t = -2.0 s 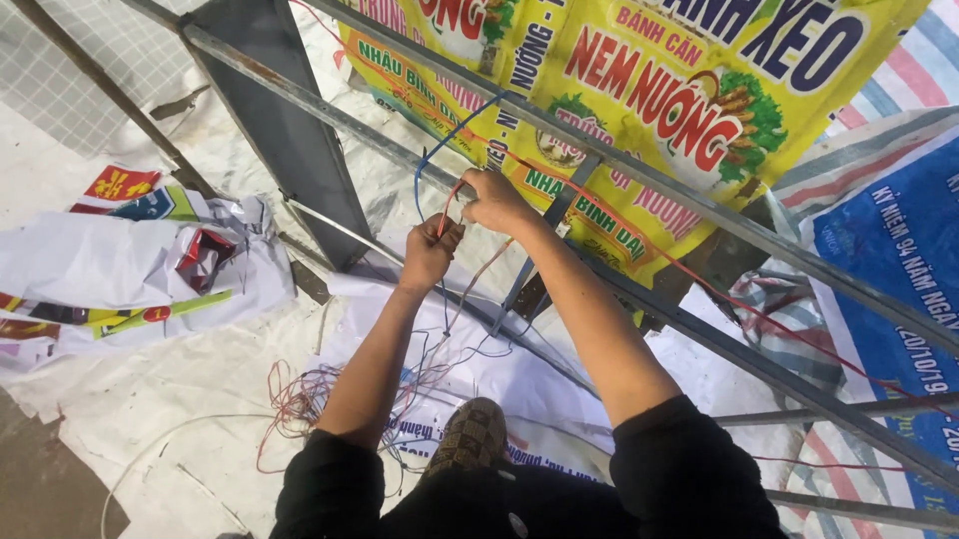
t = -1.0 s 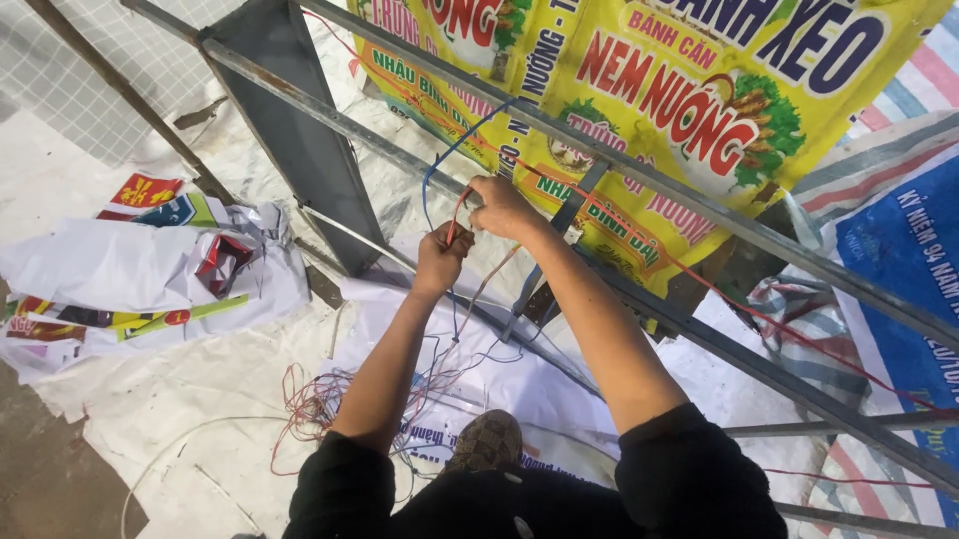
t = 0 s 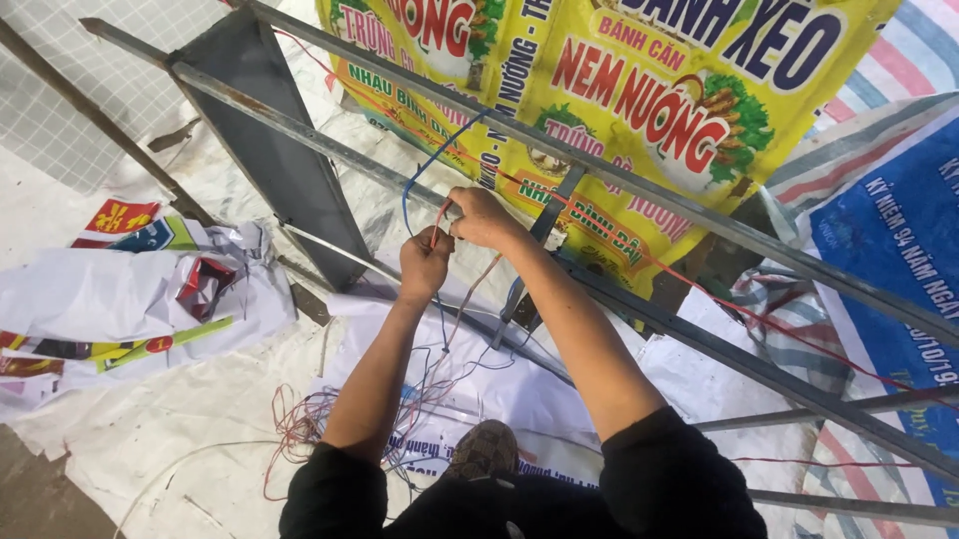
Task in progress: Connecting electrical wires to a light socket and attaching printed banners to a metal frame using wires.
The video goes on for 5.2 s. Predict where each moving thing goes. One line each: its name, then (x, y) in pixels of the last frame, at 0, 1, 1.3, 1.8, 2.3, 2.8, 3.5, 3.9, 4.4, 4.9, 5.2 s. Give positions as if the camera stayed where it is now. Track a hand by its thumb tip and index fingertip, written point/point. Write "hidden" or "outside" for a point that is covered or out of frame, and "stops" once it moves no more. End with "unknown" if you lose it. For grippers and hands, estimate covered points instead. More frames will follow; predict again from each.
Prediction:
short red and white wire: (437, 228) (443, 236) (437, 234) (428, 239) (412, 241) (420, 238) (420, 232) (422, 223) (441, 233) (447, 236) (448, 236)
left hand: (445, 240)/(451, 249) (466, 260)/(457, 276) (448, 242)/(430, 264) (438, 259)/(438, 246) (432, 257)/(439, 252) (434, 254)/(436, 254) (439, 252)/(444, 249) (406, 222)/(428, 252) (425, 240)/(432, 246) (442, 252)/(449, 253) (445, 250)/(451, 254)
right hand: (457, 229)/(455, 214) (461, 230)/(451, 214) (457, 235)/(450, 218) (448, 241)/(449, 224) (425, 213)/(431, 219) (442, 217)/(443, 211) (450, 224)/(453, 216) (452, 235)/(449, 222) (455, 229)/(446, 219) (457, 222)/(451, 211) (447, 225)/(445, 211)

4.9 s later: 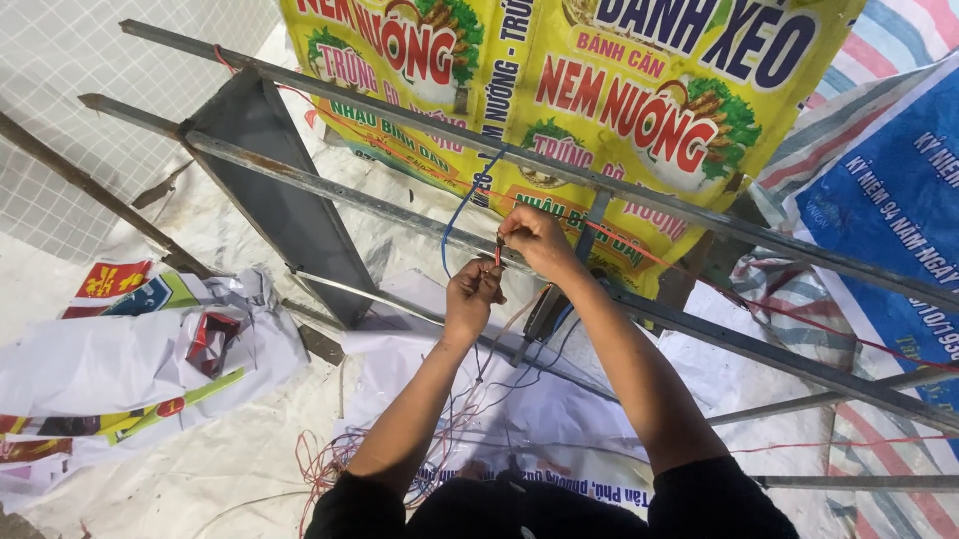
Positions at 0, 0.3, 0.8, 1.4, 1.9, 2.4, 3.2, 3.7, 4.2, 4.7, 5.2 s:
short red and white wire: (498, 255) (499, 255) (504, 258) (505, 259) (505, 252) (503, 249) (502, 243) (497, 242) (497, 240) stops
left hand: (494, 271)/(500, 271) (498, 269)/(504, 272) (503, 274)/(506, 282) (507, 271)/(510, 274) (503, 266)/(506, 270) (507, 261)/(509, 267) (504, 258)/(506, 268) (502, 261)/(503, 272) (499, 262)/(505, 259) (499, 238)/(511, 257) (502, 241)/(511, 254)
right hand: (506, 240)/(499, 230) (497, 244)/(493, 231) (494, 253)/(495, 227) (495, 249)/(500, 229) (490, 237)/(497, 226) (488, 229)/(501, 223) (491, 220)/(499, 215) (490, 208)/(496, 215) (492, 220)/(491, 217) (486, 223)/(487, 216) (496, 220)/(493, 213)

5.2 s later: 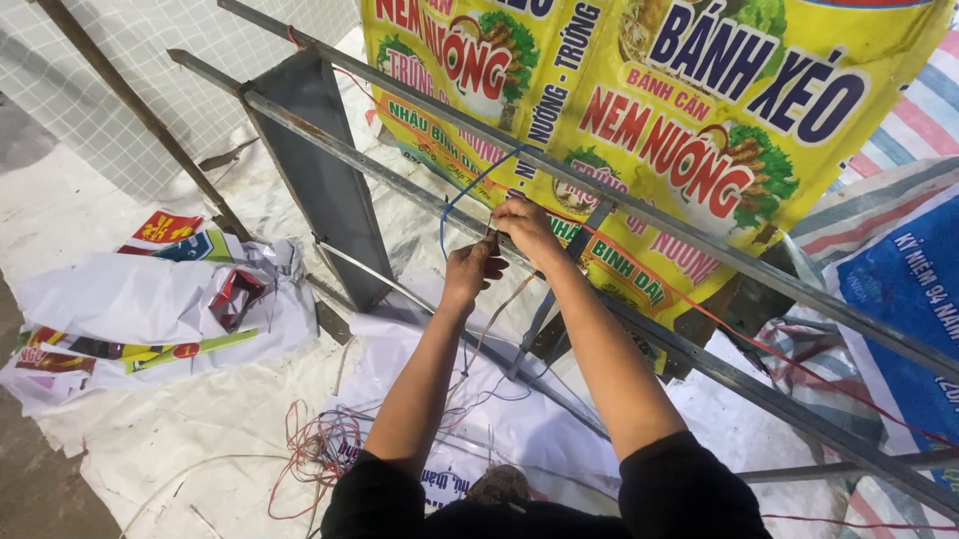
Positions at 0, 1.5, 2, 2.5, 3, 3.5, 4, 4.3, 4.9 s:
short red and white wire: (491, 232) (492, 230) (489, 240) (490, 238) (499, 241) (504, 248) stops
left hand: (490, 237)/(499, 252) (492, 237)/(495, 253) (491, 257)/(494, 252) (487, 246)/(491, 255) (494, 254)/(495, 257) (505, 254)/(500, 253) stops
right hand: (493, 219)/(492, 212) (497, 211)/(482, 198) (487, 220)/(494, 212) (490, 222)/(490, 223) (491, 224)/(498, 229) (492, 229)/(501, 224) (499, 232)/(503, 237) (504, 235)/(505, 240) (502, 229)/(516, 256)

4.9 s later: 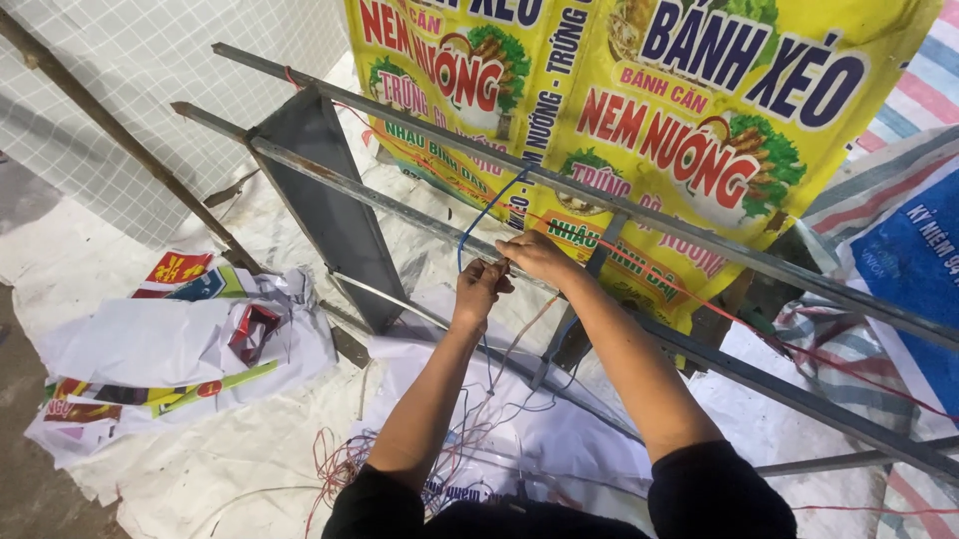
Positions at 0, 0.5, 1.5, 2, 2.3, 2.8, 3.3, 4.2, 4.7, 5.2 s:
left hand: (501, 263)/(500, 272) (502, 265)/(499, 276) (504, 275)/(502, 277) (492, 270)/(493, 274) (495, 265)/(496, 272) (485, 257)/(495, 266) (489, 252)/(508, 273) (489, 253)/(498, 269) (485, 251)/(496, 259) (479, 250)/(491, 254)
right hand: (498, 243)/(515, 268) (495, 249)/(500, 268) (501, 236)/(510, 242) (500, 249)/(518, 262) (501, 248)/(515, 262) (491, 250)/(503, 262) (494, 253)/(509, 260) (490, 243)/(514, 267) (495, 246)/(506, 255) (491, 245)/(508, 256)

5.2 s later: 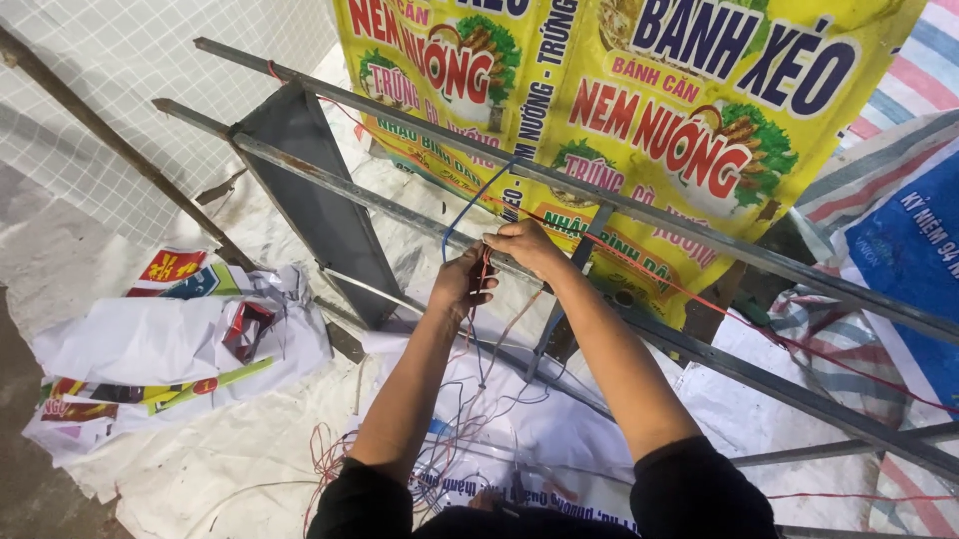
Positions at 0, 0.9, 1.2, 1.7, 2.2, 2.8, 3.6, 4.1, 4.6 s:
short red and white wire: (484, 266) (484, 263) (484, 262) (489, 264) (493, 269) (495, 270) stops
left hand: (474, 246)/(487, 250) (478, 246)/(486, 248) (480, 246)/(490, 254) (483, 245)/(490, 261) (487, 249)/(496, 258) (491, 252)/(499, 256) (499, 253)/(505, 269) (494, 252)/(505, 262) (496, 253)/(500, 270)
right hand: (486, 241)/(503, 252) (503, 245)/(506, 243) (501, 248)/(502, 249) (503, 251)/(508, 254) (506, 253)/(516, 260) (501, 250)/(523, 265) (504, 250)/(511, 259) (509, 248)/(513, 255) (503, 250)/(518, 262)

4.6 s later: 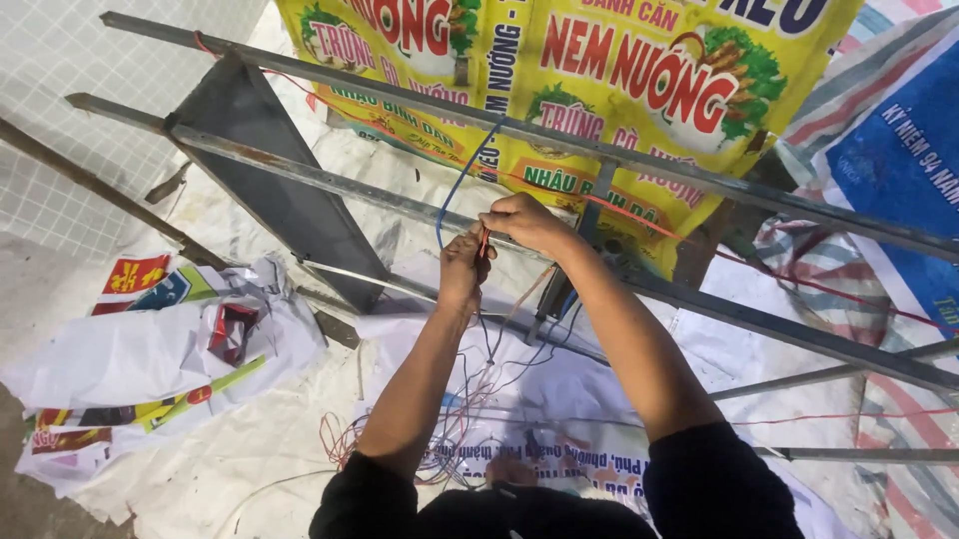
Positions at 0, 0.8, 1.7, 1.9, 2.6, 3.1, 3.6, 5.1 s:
left hand: (474, 226)/(480, 243) (474, 225)/(480, 243) (475, 225)/(480, 248) (476, 224)/(483, 247) (476, 259)/(479, 252) (466, 428)/(456, 406) (433, 295)/(419, 264) (446, 184)/(434, 169)
right hand: (481, 221)/(498, 233) (479, 224)/(496, 232) (479, 220)/(488, 226) (477, 220)/(489, 227) (488, 196)/(498, 213) (491, 182)/(492, 207) (503, 173)/(505, 189) (624, 279)/(659, 288)

